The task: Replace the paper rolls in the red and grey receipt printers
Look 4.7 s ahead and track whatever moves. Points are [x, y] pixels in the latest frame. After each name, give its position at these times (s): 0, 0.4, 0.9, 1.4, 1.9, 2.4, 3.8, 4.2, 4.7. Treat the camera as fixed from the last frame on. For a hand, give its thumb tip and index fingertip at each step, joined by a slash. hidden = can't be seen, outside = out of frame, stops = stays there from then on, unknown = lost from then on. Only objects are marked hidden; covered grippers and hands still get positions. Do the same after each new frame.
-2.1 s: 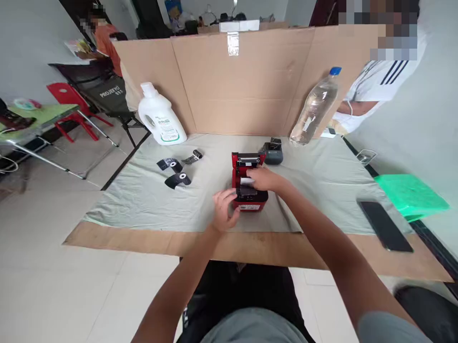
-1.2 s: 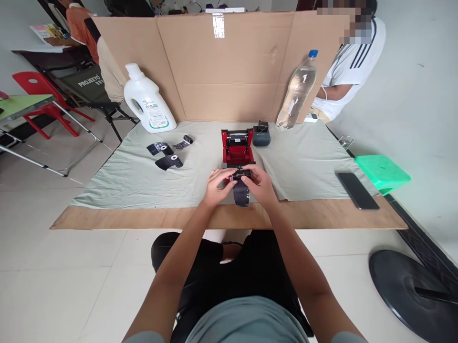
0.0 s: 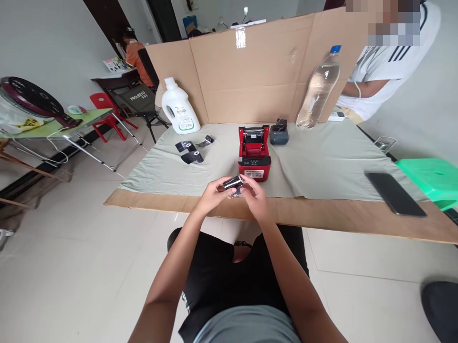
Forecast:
black paper roll with white core: [233, 183] [221, 173] [218, 170] [227, 181] [236, 171] [229, 173] [235, 181] [228, 175] [231, 177]
left hand: [237, 190]/[237, 181] [220, 166]/[221, 167] [223, 171]/[218, 170] [228, 181]/[224, 169] [239, 181]/[239, 159] [229, 182]/[230, 165] [233, 185]/[240, 174] [229, 182]/[224, 170] [234, 183]/[231, 172]
right hand: [241, 187]/[238, 176] [239, 192]/[235, 184] [236, 194]/[232, 192] [228, 193]/[232, 172] [234, 181]/[239, 154] [231, 184]/[238, 158] [236, 181]/[237, 159] [234, 177]/[232, 175] [234, 180]/[244, 185]

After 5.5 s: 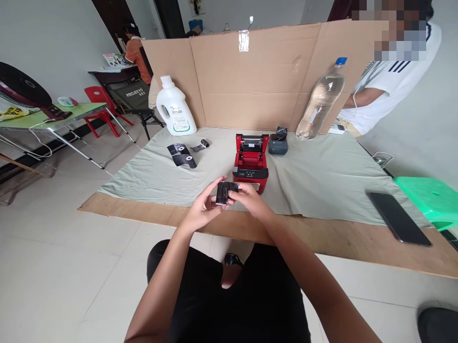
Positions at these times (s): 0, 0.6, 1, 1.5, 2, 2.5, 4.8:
right hand: [226, 192]/[229, 196] [231, 189]/[226, 199] [228, 191]/[223, 198] [224, 193]/[225, 202] [227, 194]/[230, 200] [228, 186]/[226, 190] [216, 198]/[215, 194]

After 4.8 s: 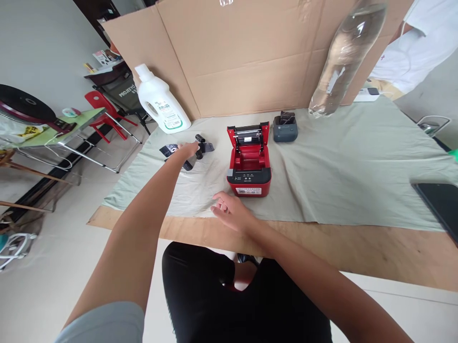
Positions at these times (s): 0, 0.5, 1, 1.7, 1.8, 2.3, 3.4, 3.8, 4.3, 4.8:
black paper roll with loose tail: [188, 165] [185, 162] [169, 168] [218, 198] [219, 197] [219, 195] [246, 164] [248, 167] [249, 164] hidden
right hand: [211, 209]/[211, 202] [210, 210]/[210, 202] [213, 208]/[213, 203] [222, 202]/[217, 189] [223, 201]/[215, 190] [224, 198]/[216, 188] [253, 164]/[253, 164] [253, 162]/[251, 163] [267, 117]/[260, 120] [265, 158]/[256, 152]

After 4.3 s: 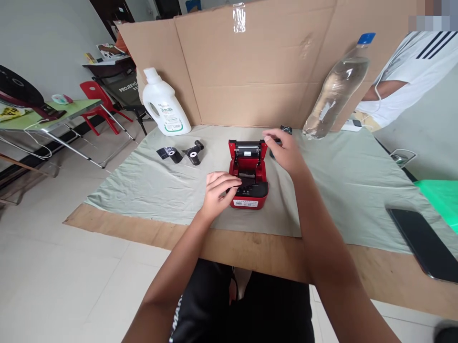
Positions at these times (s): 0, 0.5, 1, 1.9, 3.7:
left hand: [237, 185]/[241, 186] [236, 188]/[240, 189] [228, 177]/[226, 166] [227, 177]/[231, 171] [226, 176]/[232, 175]
right hand: [268, 137]/[261, 138] [262, 173]/[254, 166] [259, 179]/[257, 154] [266, 181]/[261, 185] unknown

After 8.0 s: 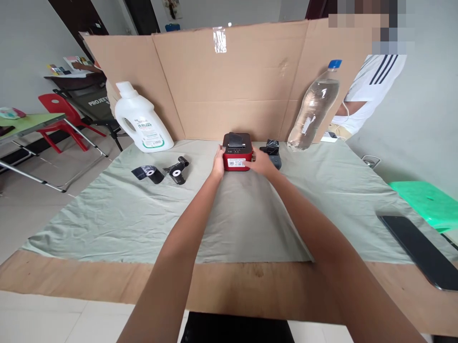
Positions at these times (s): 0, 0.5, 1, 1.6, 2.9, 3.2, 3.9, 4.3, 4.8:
small grey receipt printer: [273, 157] [268, 161] [248, 194] [247, 200] [249, 205] [250, 202] [249, 204] stops
right hand: [245, 163]/[248, 149] [260, 170]/[282, 157] [241, 206]/[260, 186] [236, 214]/[260, 190] [261, 195]/[259, 191] [264, 192]/[261, 176] [261, 192]/[259, 174] [263, 184]/[257, 184] [252, 198]/[248, 190]

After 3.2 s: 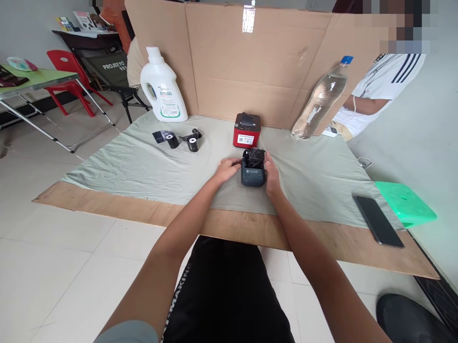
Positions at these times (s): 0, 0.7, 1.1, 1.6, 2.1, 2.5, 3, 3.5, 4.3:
slim black paper roll: hidden hidden [255, 165] [253, 164] [251, 152] [243, 152] [243, 148] [249, 153] [244, 156]
left hand: [240, 166]/[245, 163] [242, 168]/[251, 170] [243, 168]/[251, 175] [242, 162]/[247, 172] [242, 154]/[242, 150] [245, 157]/[242, 147] [244, 155]/[242, 146] [246, 159]/[247, 149] [249, 166]/[245, 148]
right hand: [267, 160]/[266, 151] [265, 160]/[265, 149] [268, 155]/[262, 157] [255, 169]/[252, 164] [257, 159]/[254, 153] [244, 150]/[244, 152] [246, 151]/[243, 145] [245, 148]/[247, 141] [251, 157]/[249, 150]

